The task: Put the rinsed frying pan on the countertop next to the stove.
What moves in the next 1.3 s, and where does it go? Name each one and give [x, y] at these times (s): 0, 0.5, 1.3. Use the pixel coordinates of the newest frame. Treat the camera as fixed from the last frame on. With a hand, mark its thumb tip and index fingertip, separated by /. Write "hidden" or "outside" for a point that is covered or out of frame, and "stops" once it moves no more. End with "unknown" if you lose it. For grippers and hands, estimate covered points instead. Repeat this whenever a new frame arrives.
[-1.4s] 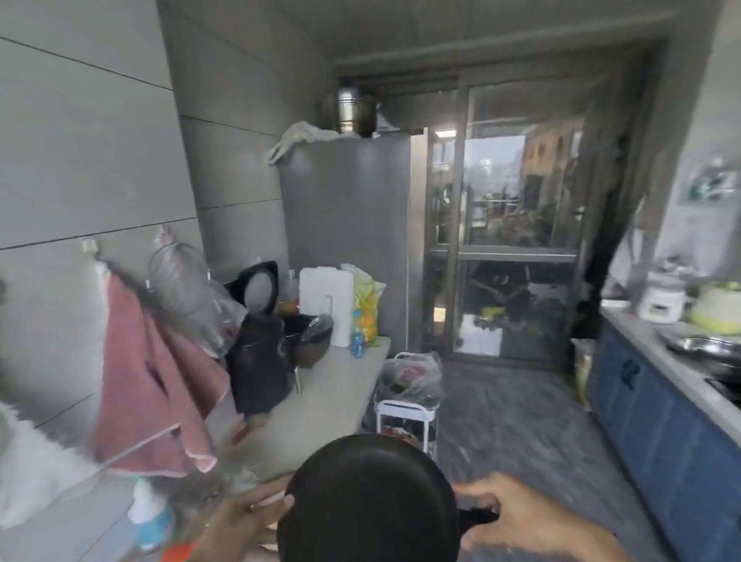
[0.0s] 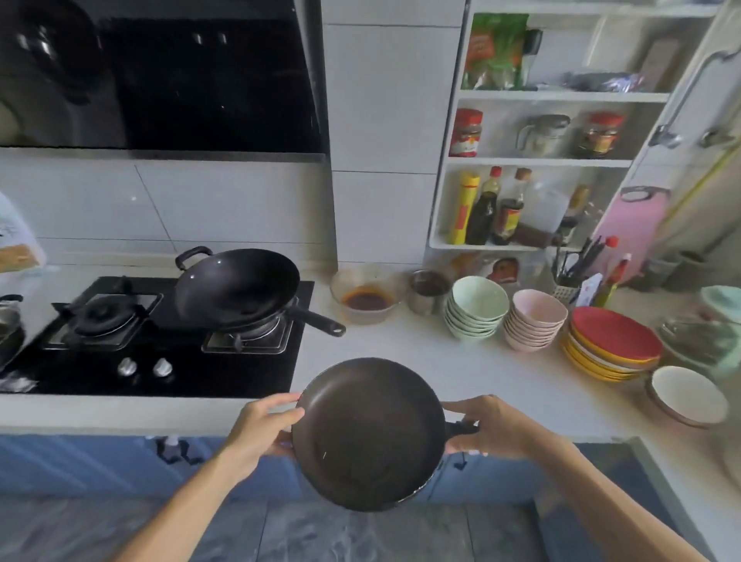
dark frying pan: [369, 433] [385, 384] [382, 390]
left hand: [300, 413]/[301, 395] [335, 376]/[333, 363] [336, 384]/[332, 374]
right hand: [443, 449]/[433, 404] [436, 392]/[429, 364] [431, 395]/[426, 369]

